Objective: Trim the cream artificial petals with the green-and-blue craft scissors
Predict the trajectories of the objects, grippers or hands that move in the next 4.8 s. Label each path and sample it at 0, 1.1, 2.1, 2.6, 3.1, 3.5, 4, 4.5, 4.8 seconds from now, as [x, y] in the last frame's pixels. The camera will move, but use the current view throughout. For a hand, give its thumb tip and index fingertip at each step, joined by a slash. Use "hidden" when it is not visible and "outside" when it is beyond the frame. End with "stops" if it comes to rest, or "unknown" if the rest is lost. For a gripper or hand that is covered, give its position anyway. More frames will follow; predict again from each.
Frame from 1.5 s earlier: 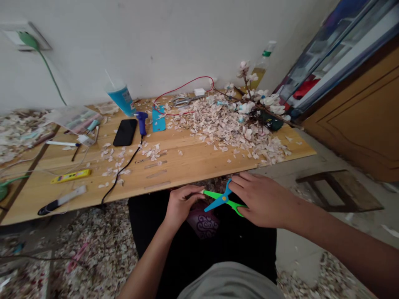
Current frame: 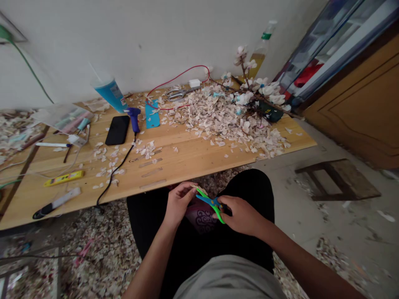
green-and-blue craft scissors: [213, 203] [215, 210] [214, 207] [216, 208] [221, 213] [220, 211] [212, 211] [212, 205] [213, 208]
long cream petal piece: [197, 189] [195, 186] [195, 188] [200, 194] [206, 199] [208, 202] [201, 192] stops
left hand: [197, 190]/[197, 186] [193, 186]/[191, 177] [195, 188]/[193, 179] [196, 189]/[199, 191] [205, 193]/[207, 197] [209, 200]/[209, 203] [195, 189]/[195, 186] stops
right hand: [218, 213]/[219, 212] [221, 227]/[217, 227] [219, 222]/[216, 224] [224, 225]/[217, 226] [226, 230]/[225, 230] [223, 227]/[224, 227] [211, 223]/[220, 225] [222, 215]/[223, 213] [219, 220]/[226, 223]

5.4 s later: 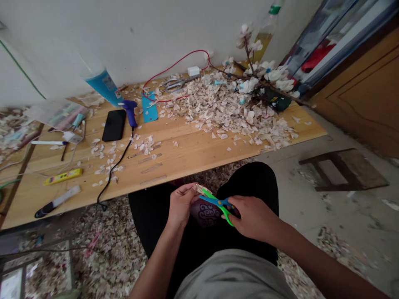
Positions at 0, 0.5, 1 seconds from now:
green-and-blue craft scissors: [219, 203] [217, 195] [218, 197]
left hand: [199, 186]/[197, 184] [199, 188]/[199, 188] [207, 191]/[206, 189]
right hand: [228, 214]/[232, 214] [230, 204]/[230, 201] [227, 205]/[227, 201]

